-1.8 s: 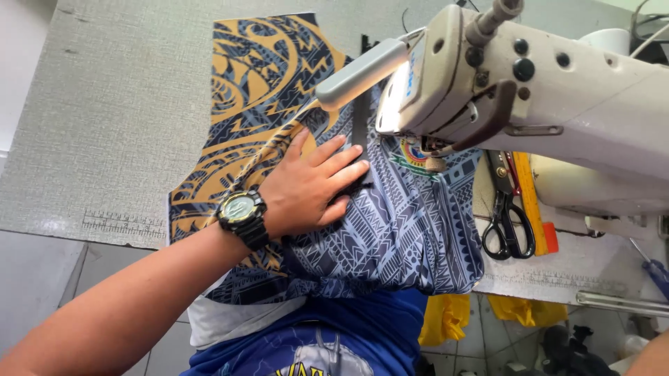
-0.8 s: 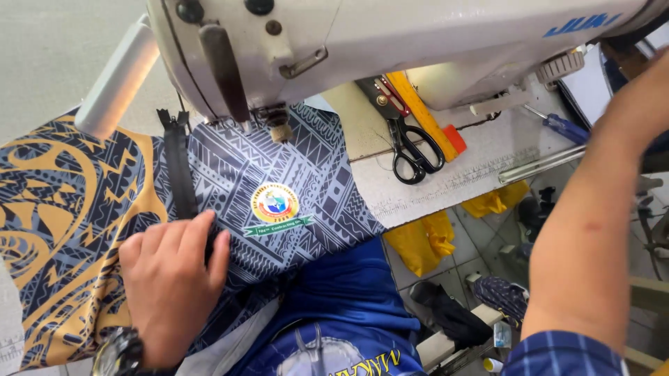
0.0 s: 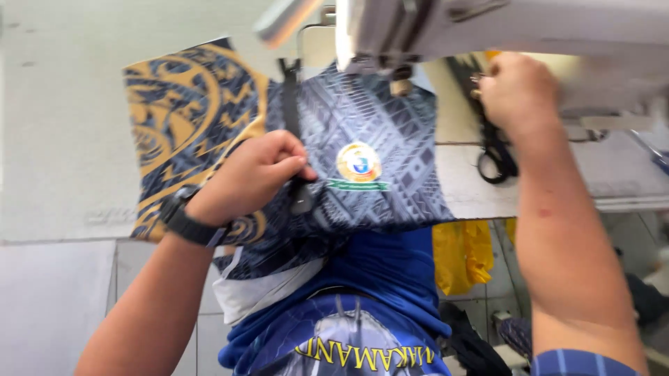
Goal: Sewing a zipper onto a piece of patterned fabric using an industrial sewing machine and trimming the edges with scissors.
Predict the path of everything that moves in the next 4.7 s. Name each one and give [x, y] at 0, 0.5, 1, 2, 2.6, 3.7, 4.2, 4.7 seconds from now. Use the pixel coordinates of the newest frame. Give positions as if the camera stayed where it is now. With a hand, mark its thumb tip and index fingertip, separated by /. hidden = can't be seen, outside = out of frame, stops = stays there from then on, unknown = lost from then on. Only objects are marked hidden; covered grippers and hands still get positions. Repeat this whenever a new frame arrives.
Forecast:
blue and gold patterned fabric with black zipper: [293, 178] [294, 153] [297, 155] [218, 179] [207, 181] [208, 148] [261, 187] [258, 201]
small red thread snips: [480, 79] [377, 167] [320, 194] hidden [266, 208] [312, 290] [411, 261] [334, 191]
left hand: [302, 162]/[304, 163] [297, 163]/[302, 167] [302, 163]/[307, 168] [298, 240]/[253, 188] [196, 229]/[211, 205] [260, 131]/[169, 63] [309, 204]/[281, 143] [301, 216]/[268, 156]
right hand: [487, 82]/[490, 83] [386, 183]/[377, 159] [322, 203]/[323, 190] outside/[45, 365] [259, 213]/[254, 195] [292, 297]/[314, 300] [396, 254]/[389, 249] [348, 193]/[343, 164]

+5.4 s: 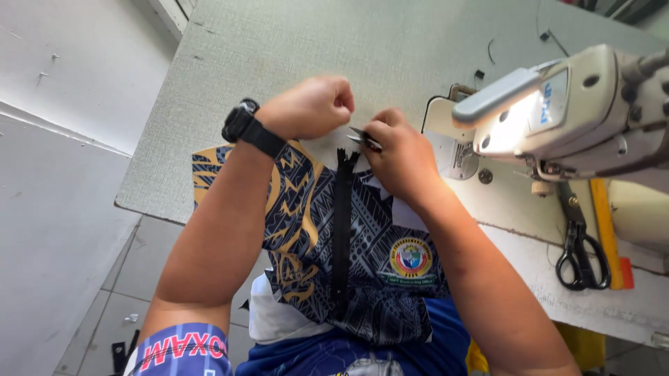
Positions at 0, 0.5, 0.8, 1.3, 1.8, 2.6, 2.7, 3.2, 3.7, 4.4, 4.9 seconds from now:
blue and gold patterned fabric with black zipper: [337, 245] [344, 230] [344, 227] [337, 224] [334, 230] [340, 225] [342, 226] [343, 224] [340, 228] [342, 249] [259, 299]
small red thread snips: [367, 140] [442, 112] [438, 124] [447, 116] [426, 123] [399, 119] [383, 142] [391, 153] [390, 165] [556, 212] [556, 212]
left hand: [347, 116]/[345, 115] [371, 147]/[365, 148] [359, 152]/[352, 154] [353, 138]/[351, 138] [359, 154]/[373, 144] [377, 115]/[371, 123] [378, 115]/[371, 124] [380, 115]/[373, 124] [348, 65]/[344, 75] [314, 122]/[301, 80] [110, 231]/[108, 229]
right hand: [365, 146]/[366, 136] [422, 104]/[419, 107] [419, 110]/[417, 112] [424, 107]/[424, 113] [408, 113]/[412, 113] [400, 124]/[404, 117] [385, 146]/[389, 139] [377, 142]/[372, 143] [386, 174]/[390, 160] [406, 216]/[424, 190] [459, 371]/outside

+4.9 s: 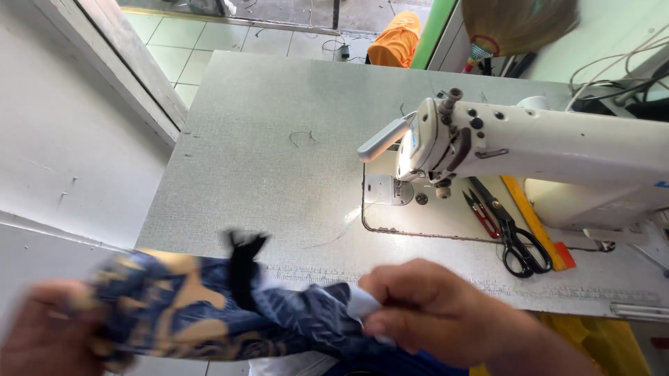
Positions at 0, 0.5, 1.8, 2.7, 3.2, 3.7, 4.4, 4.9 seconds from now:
blue and gold patterned fabric with black zipper: [235, 308] [159, 70] [280, 198] [276, 223] stops
large black tailor's scissors: [507, 225] [507, 225] [507, 225] [516, 268] [414, 321] [403, 312] [400, 307] [399, 307]
left hand: [123, 284]/[120, 284] [63, 231]/[70, 225] [305, 196]/[284, 163] [299, 235]/[285, 196] [305, 246]/[286, 196] [304, 247]/[284, 196] [318, 259]/[325, 242] [319, 253]/[335, 238]

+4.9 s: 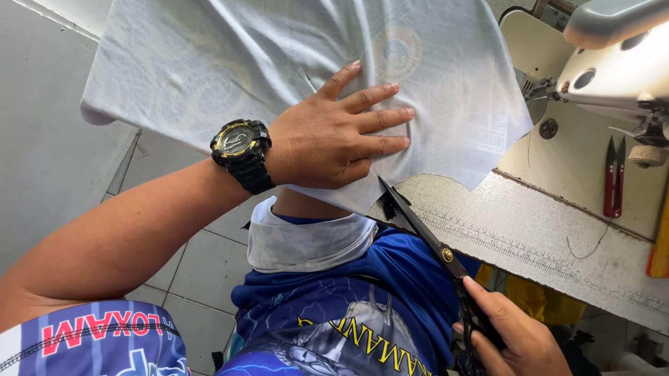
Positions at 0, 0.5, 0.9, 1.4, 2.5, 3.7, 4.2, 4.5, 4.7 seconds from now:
blue and gold patterned fabric with black zipper: [314, 84] [314, 84] [314, 84] [314, 84] [317, 96] [311, 106] stops
large black tailor's scissors: [448, 258] [440, 246] [440, 246] [437, 244] [414, 229] [398, 215] [375, 199] [362, 187] [352, 182]
left hand: [373, 160]/[403, 146] [370, 158]/[404, 146] [373, 161]/[404, 144] [366, 139]/[392, 133] [360, 136]/[386, 119] [324, 128]/[357, 95] [323, 165]/[348, 93] stops
right hand: [465, 331]/[464, 275] [456, 321]/[460, 266] [455, 320]/[457, 269] [454, 319]/[455, 266] [440, 307]/[444, 253] [441, 294]/[439, 243] [429, 288]/[429, 238] [430, 282]/[425, 232] [422, 281]/[422, 229]

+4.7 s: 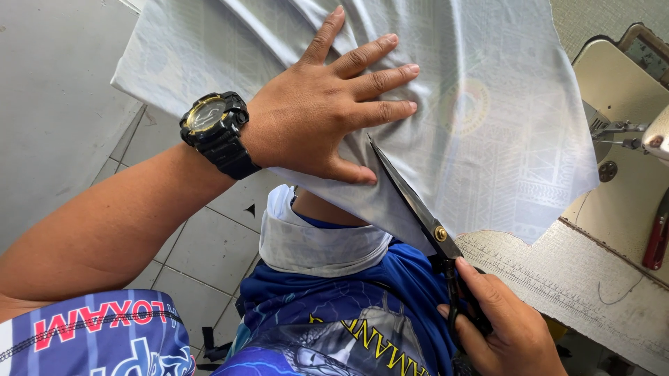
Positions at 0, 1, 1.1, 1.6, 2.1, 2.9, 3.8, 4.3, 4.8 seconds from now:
blue and gold patterned fabric with black zipper: [366, 120] [366, 120] [366, 120] [458, 128] [444, 132] [430, 128] stops
small red thread snips: [660, 233] [660, 233] [660, 233] [660, 233] [665, 228] [480, 242] [469, 233] [469, 233] [466, 228]
large black tailor's scissors: [441, 236] [450, 238] [461, 246] outside [622, 261] stops
left hand: [369, 184]/[413, 109] [376, 188]/[421, 113] [385, 192]/[430, 118] [462, 233]/[485, 160] [438, 219]/[468, 167] [433, 220]/[461, 168] [431, 220]/[459, 165] [431, 217]/[459, 165] [435, 216]/[457, 164]
right hand: [454, 311]/[463, 260] [466, 313]/[470, 260] [476, 325]/[481, 269] [622, 329]/outside [646, 228]/[667, 240] [469, 257]/[470, 224] [463, 253]/[460, 230] [464, 252]/[460, 232] [460, 245]/[455, 226]

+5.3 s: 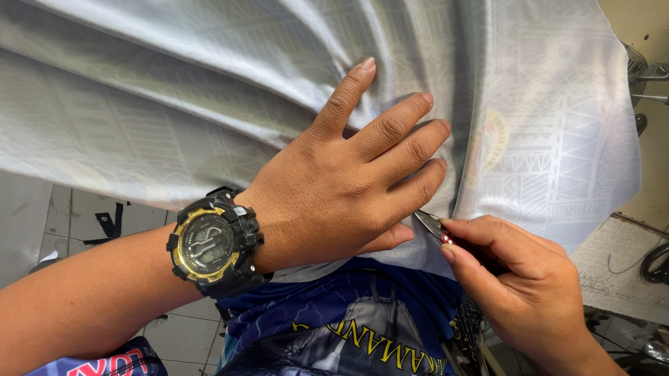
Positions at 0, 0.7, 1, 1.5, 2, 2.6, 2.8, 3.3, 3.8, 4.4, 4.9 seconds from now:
small red thread snips: [450, 238] [451, 245] [446, 242] [442, 235] [446, 244] [446, 235] [444, 236] [444, 236] [445, 238] [443, 234] [437, 229]
right hand: [445, 253]/[439, 228] [450, 249]/[463, 232] [446, 247]/[456, 235] [443, 240]/[451, 231] [442, 252]/[455, 232] [444, 244]/[446, 224] [442, 245]/[445, 224] [441, 249]/[447, 225] [450, 244]/[461, 230] [446, 240]/[457, 228] [442, 237]/[450, 226]

